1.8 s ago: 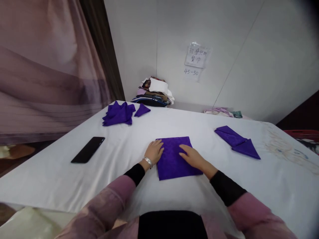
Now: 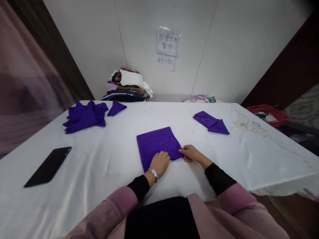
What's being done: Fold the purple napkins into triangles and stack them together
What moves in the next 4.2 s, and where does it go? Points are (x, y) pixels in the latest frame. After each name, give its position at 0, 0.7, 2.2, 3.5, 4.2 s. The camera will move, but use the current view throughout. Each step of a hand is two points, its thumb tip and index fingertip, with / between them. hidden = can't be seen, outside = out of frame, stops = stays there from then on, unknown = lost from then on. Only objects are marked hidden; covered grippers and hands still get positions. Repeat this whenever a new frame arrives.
purple cloth napkin: (159, 145) (155, 148) (148, 154) (152, 151) (153, 147)
left hand: (168, 159)/(169, 160) (158, 161)/(159, 164) (131, 180)/(131, 167) (143, 157)/(143, 149) (154, 152)/(148, 143)
right hand: (179, 151)/(183, 154) (172, 155)/(169, 152) (148, 142)/(148, 137) (148, 142)/(149, 136) (160, 137)/(160, 131)

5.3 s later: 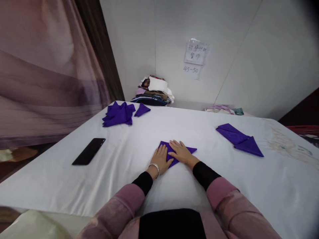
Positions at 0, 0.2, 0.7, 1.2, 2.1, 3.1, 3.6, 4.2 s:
purple cloth napkin: (170, 153) (169, 154) (168, 157) (172, 153) (171, 151) (170, 155) (174, 158) (178, 165)
left hand: (173, 159)/(168, 148) (171, 160)/(166, 148) (164, 169)/(161, 156) (170, 174)/(166, 160) (165, 167)/(165, 156) (160, 172)/(163, 157) (166, 187)/(173, 181) (168, 163)/(171, 161)
right hand: (169, 153)/(168, 143) (169, 154)/(168, 143) (169, 154)/(168, 144) (157, 160)/(156, 148) (158, 157)/(158, 147) (182, 160)/(177, 152) (169, 180)/(161, 171) (183, 160)/(181, 156)

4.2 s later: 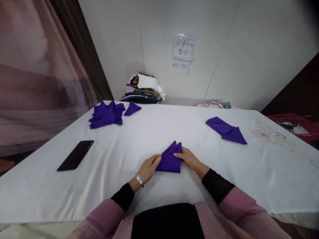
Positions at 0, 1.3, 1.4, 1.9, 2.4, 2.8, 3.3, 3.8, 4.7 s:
left hand: (160, 158)/(163, 157) (153, 162)/(154, 156) (153, 162)/(154, 156) (153, 162)/(152, 156) (151, 163)/(150, 157) (151, 164)/(152, 158) (150, 164)/(150, 158) (149, 166)/(150, 160) unknown
right hand: (174, 155)/(173, 151) (174, 144)/(176, 146) (174, 144)/(176, 146) (173, 144)/(173, 140) (175, 144)/(174, 141) (175, 145)/(175, 141) (175, 145)/(175, 142) (175, 143)/(176, 143) (175, 142)/(176, 144)

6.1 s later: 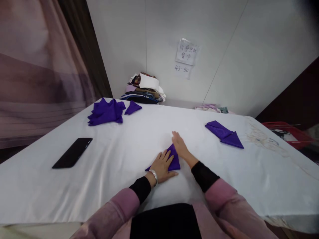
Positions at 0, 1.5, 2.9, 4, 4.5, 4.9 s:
left hand: (178, 174)/(174, 156) (149, 169)/(148, 170) (177, 169)/(172, 155) (176, 169)/(173, 154) (171, 175)/(166, 158) (152, 182)/(148, 167)
right hand: (172, 138)/(171, 133) (161, 159)/(164, 148) (180, 147)/(176, 139) (168, 156)/(167, 146) unknown

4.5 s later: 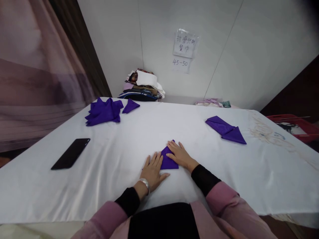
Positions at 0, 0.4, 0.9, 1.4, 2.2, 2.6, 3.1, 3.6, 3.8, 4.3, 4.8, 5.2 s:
purple cloth napkin: (167, 159) (165, 161) (168, 159) (167, 164) (169, 164) (163, 150) (163, 150) stops
left hand: (169, 174)/(164, 157) (150, 182)/(145, 166) (160, 158)/(160, 155) (162, 164)/(163, 160) (164, 161)/(169, 156) (152, 141)/(151, 137) (150, 141)/(149, 136) (150, 139)/(150, 135) (161, 147)/(159, 139) (158, 151)/(157, 141) (160, 150)/(157, 140) (147, 145)/(148, 141)

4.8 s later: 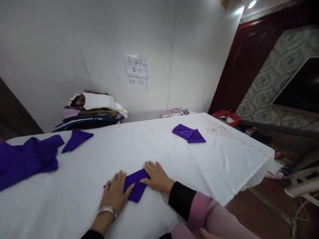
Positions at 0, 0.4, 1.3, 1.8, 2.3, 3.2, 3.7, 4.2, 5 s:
left hand: (131, 185)/(125, 173) (112, 186)/(112, 180) (100, 184)/(103, 185) (142, 194)/(135, 180) (101, 193)/(102, 188) (102, 187)/(107, 183) (123, 183)/(122, 175) (138, 187)/(130, 176) (145, 190)/(138, 177)

